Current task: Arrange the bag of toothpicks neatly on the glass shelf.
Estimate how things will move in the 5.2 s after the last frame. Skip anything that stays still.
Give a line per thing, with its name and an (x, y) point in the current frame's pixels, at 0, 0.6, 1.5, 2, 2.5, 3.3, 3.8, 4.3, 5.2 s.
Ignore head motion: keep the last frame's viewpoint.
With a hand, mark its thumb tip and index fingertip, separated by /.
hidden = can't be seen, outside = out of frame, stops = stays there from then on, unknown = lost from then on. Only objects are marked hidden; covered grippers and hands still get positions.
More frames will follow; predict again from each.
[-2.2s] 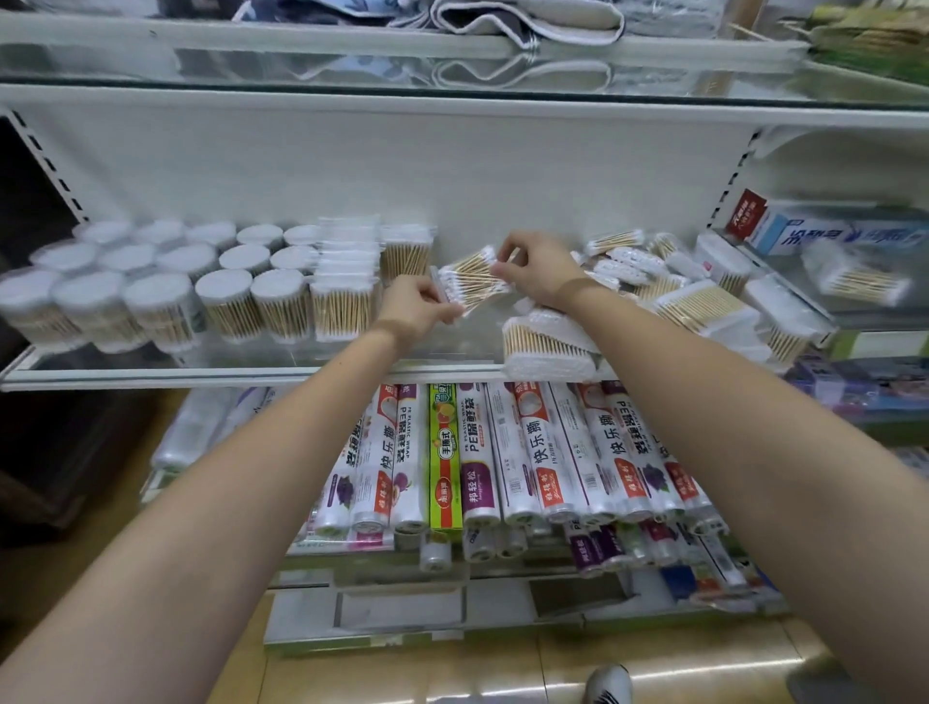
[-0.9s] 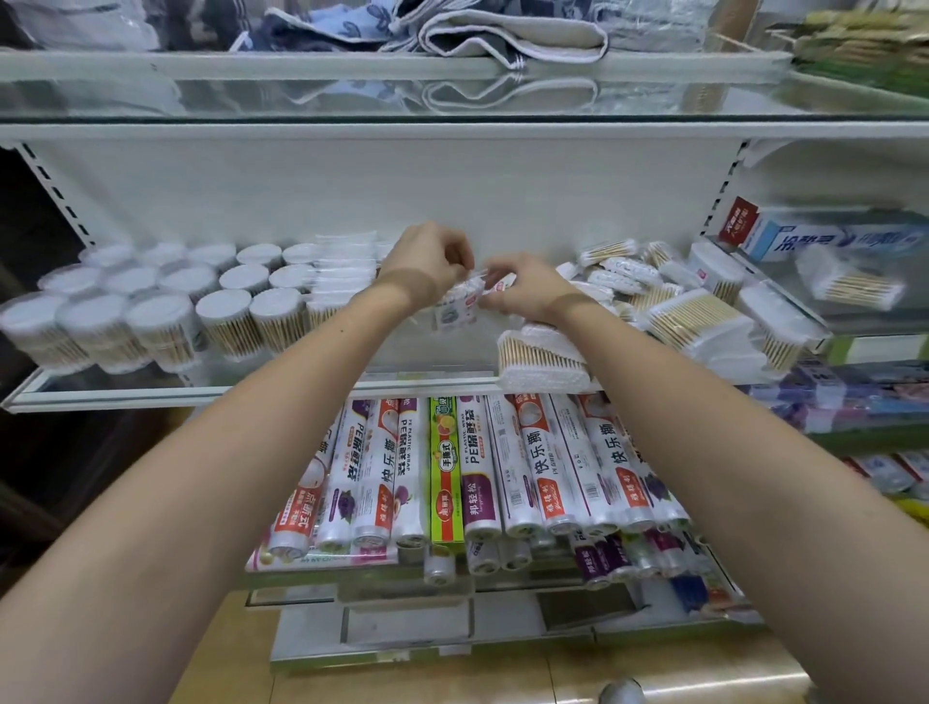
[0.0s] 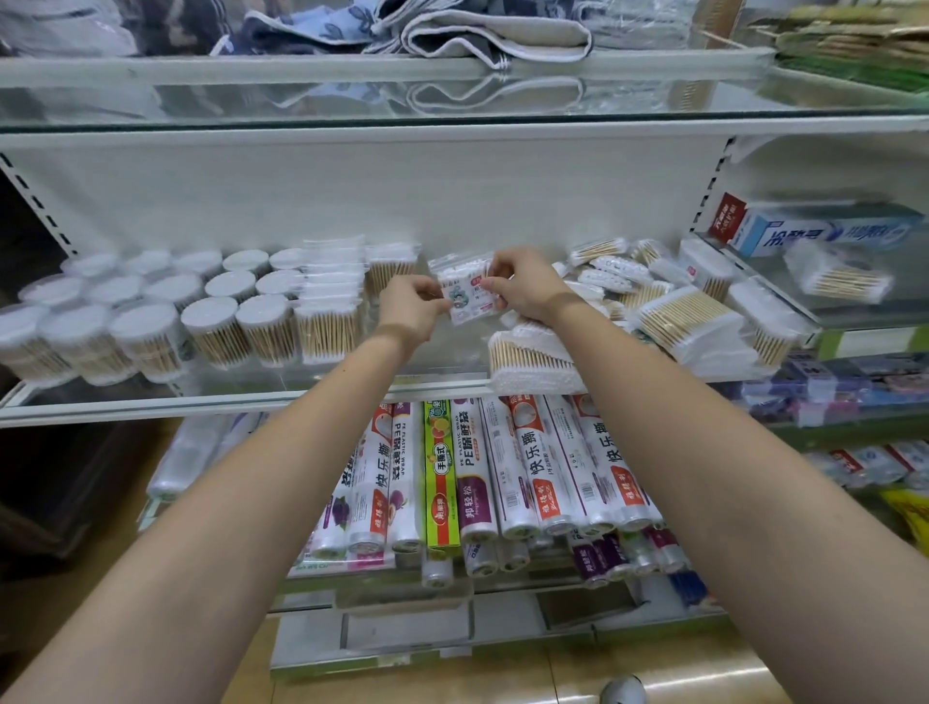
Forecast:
small clear bag of cotton-tipped sticks: (466, 287) (461, 289) (461, 275) (453, 284) (397, 282) (397, 281) (390, 277) stops
small clear bag of cotton-tipped sticks: hidden hidden hidden hidden hidden hidden (495, 284) (519, 289) (467, 271)
left hand: (449, 299)/(448, 296) (449, 306)/(445, 304) (444, 288)/(460, 292) (425, 271)/(421, 270) (377, 264)/(373, 264) (360, 261)/(374, 255) (488, 283)/(485, 279) (514, 297)/(499, 308) (466, 276)/(467, 274)
right hand: (482, 282)/(492, 287) (482, 283)/(488, 291) (448, 303)/(477, 302) (459, 298)/(475, 283) (411, 277)/(424, 261) (416, 279)/(422, 262) (503, 292)/(516, 279) (513, 300)/(544, 300) (466, 250)/(475, 257)

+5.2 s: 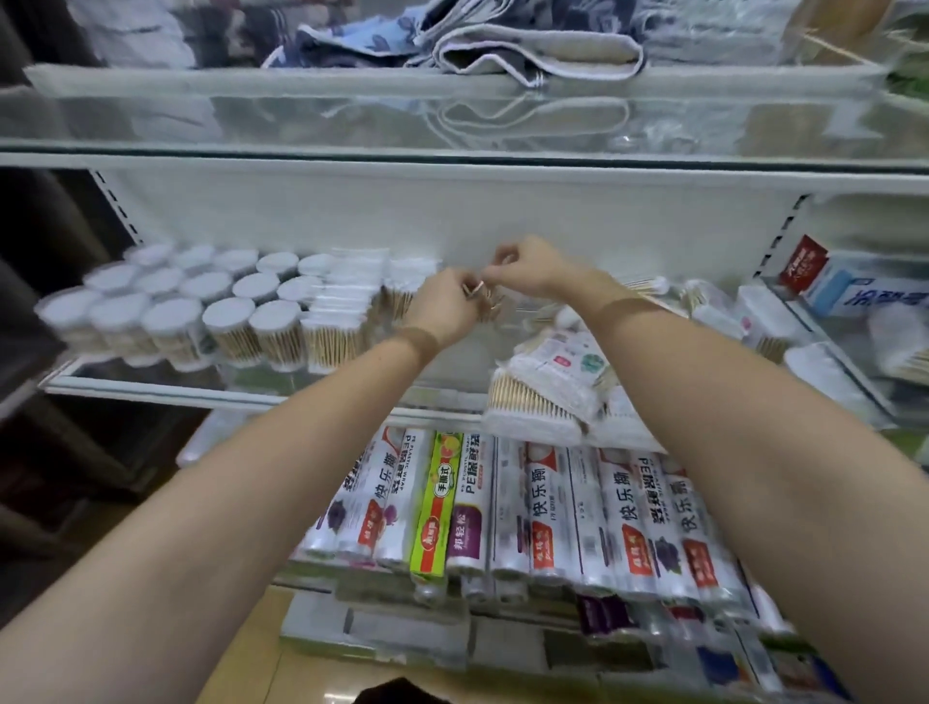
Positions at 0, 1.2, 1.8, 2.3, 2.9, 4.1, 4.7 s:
small clear bag of cotton-tipped sticks: (483, 296) (437, 300) (451, 296) (442, 303) (454, 292) (445, 287) (440, 282)
left hand: (481, 301)/(483, 300) (427, 309)/(416, 290) (448, 299)/(420, 294) (438, 314)/(415, 304) (450, 302)/(427, 291) (440, 293)/(425, 287) (437, 284)/(420, 276)
right hand: (484, 275)/(495, 282) (441, 280)/(467, 261) (465, 275)/(457, 279) (452, 280)/(462, 282) (468, 271)/(472, 269) (465, 271)/(470, 259) (453, 263)/(476, 256)

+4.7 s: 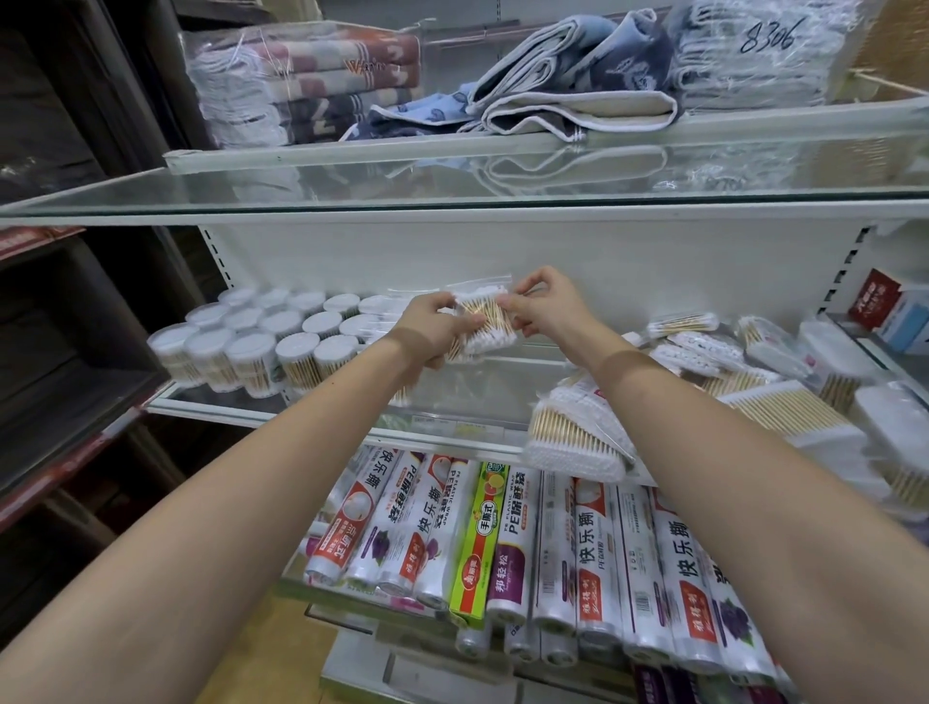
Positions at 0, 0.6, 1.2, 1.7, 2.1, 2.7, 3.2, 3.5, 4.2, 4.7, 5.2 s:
small clear bag of cotton-tipped sticks: (485, 318) (490, 320) (456, 332) (453, 341) (452, 352) stops
small clear bag of cotton-tipped sticks: hidden hidden hidden hidden hidden (594, 340) (602, 345) (571, 313) (467, 314) (468, 297) (473, 298)
left hand: (482, 320)/(466, 313) (476, 278)/(464, 294) (450, 318)/(458, 310) (434, 313)/(445, 317) (480, 301)/(488, 303) (596, 357)/(596, 338) (595, 351)/(590, 344) (560, 312)/(554, 323) (470, 317)/(448, 315) (485, 338)/(467, 301) (467, 331)/(454, 283)
right hand: (498, 301)/(519, 295) (486, 301)/(487, 319) (476, 328)/(491, 302) (465, 341)/(478, 322) (526, 329)/(520, 319) (619, 359)/(609, 334) (625, 338)/(611, 332) (590, 302)/(594, 286) (477, 295)/(489, 300) (479, 273)/(478, 308) (504, 283)/(478, 303)

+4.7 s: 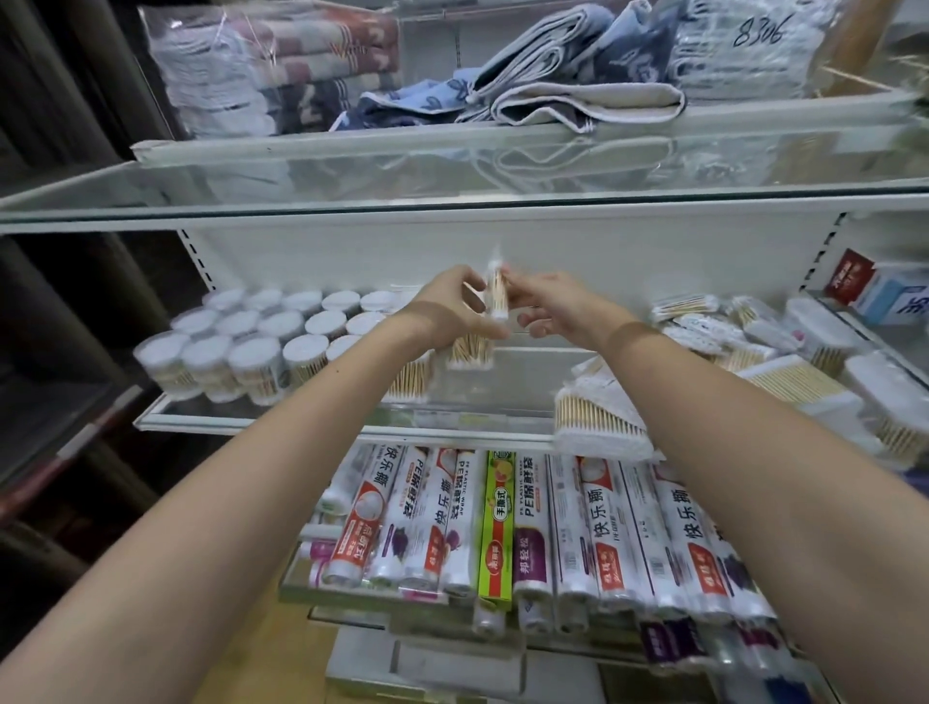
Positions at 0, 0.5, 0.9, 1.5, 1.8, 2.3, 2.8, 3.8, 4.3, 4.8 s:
small clear bag of cotton-tipped sticks: (496, 292) (499, 292) (491, 298) (487, 324) (468, 348) (473, 343) (473, 343) hidden hidden hidden
small clear bag of cotton-tipped sticks: (685, 306) (685, 306) (685, 306) (685, 306) (685, 306) (685, 306) (672, 311) (563, 319) (512, 355) (494, 353)
left hand: (510, 331)/(484, 294) (489, 325)/(471, 277) (477, 309)/(467, 277) (481, 303)/(475, 312) (445, 321)/(455, 324) (451, 307)/(470, 302) (619, 305)/(624, 287) (544, 333)/(542, 331) (486, 377)/(487, 369) (473, 373)/(473, 359)
right hand: (498, 266)/(494, 300) (519, 275)/(494, 295) (502, 278)/(490, 289) (465, 333)/(501, 315) (481, 347)/(495, 338) (511, 336)/(520, 330) (697, 307)/(682, 297) (581, 323)/(577, 288) (549, 336)/(540, 333) (524, 344)/(511, 324)

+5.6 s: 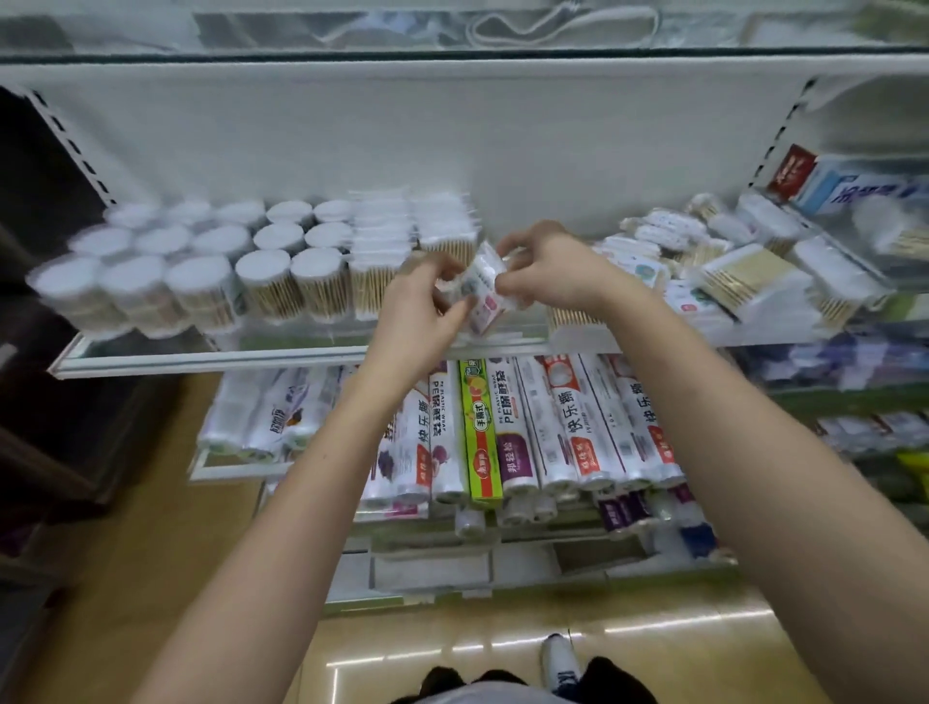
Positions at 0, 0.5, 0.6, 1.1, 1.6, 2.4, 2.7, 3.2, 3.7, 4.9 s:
small clear bag of cotton-tipped sticks: (480, 289) (459, 302) (452, 298) (455, 293) (455, 296) (463, 289) (465, 275) (462, 268) (451, 272) (449, 272)
left hand: (473, 295)/(465, 271) (449, 286)/(449, 261) (438, 281)/(436, 261) (438, 275)/(425, 269) (433, 281)/(424, 283) (481, 296)/(446, 252) (476, 282)/(458, 240) (456, 248)/(459, 228) (436, 246)/(431, 236) (642, 215)/(650, 211)
right hand: (499, 286)/(490, 266) (479, 298)/(460, 269) (470, 294)/(465, 264) (477, 277)/(474, 258) (471, 280)/(470, 257) (471, 262)/(478, 254) (487, 245)/(477, 234) (474, 253)/(490, 239) (456, 255)/(480, 249) (703, 212)/(677, 206)

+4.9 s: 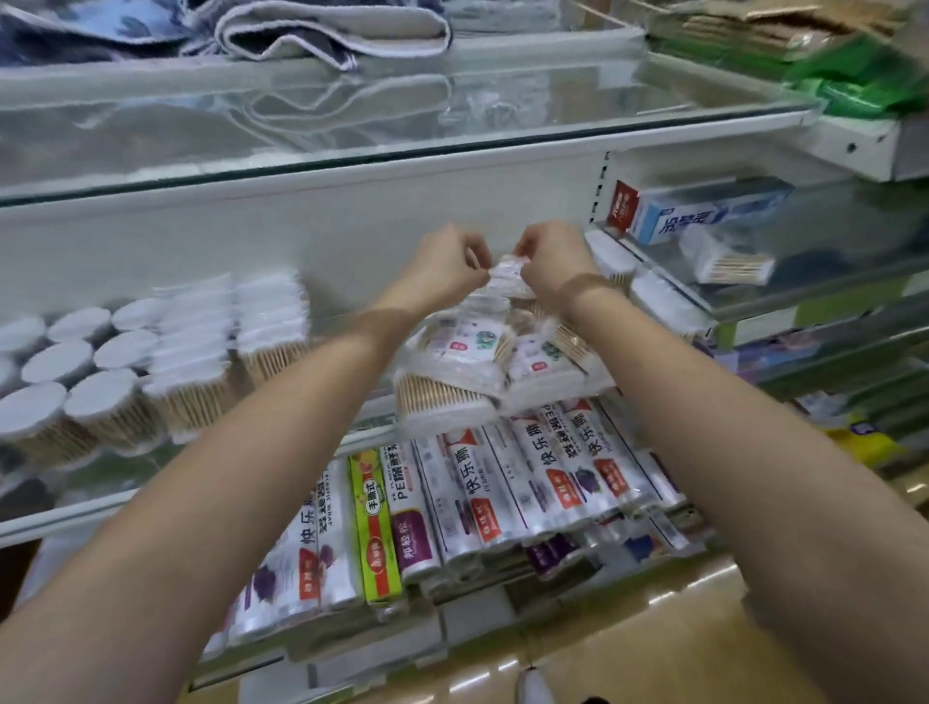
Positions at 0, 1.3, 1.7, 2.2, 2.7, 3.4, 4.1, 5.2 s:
small clear bag of cotton-tipped sticks: (507, 276) (316, 297) (260, 307) (224, 306) (228, 304) (215, 304) (212, 307) (224, 300)
left hand: (480, 275)/(487, 271) (289, 289)/(283, 308) (225, 302)/(221, 323) (194, 314)/(182, 316) (211, 310)/(200, 312) (189, 308)/(166, 310) (178, 311)/(159, 313) (189, 301)/(165, 268)
right hand: (540, 263)/(517, 258) (303, 262)/(334, 264) (242, 272)/(276, 273) (215, 272)/(241, 254) (185, 269)/(191, 280) (236, 244)/(233, 264) (254, 275)/(222, 258) (252, 264)/(235, 255)

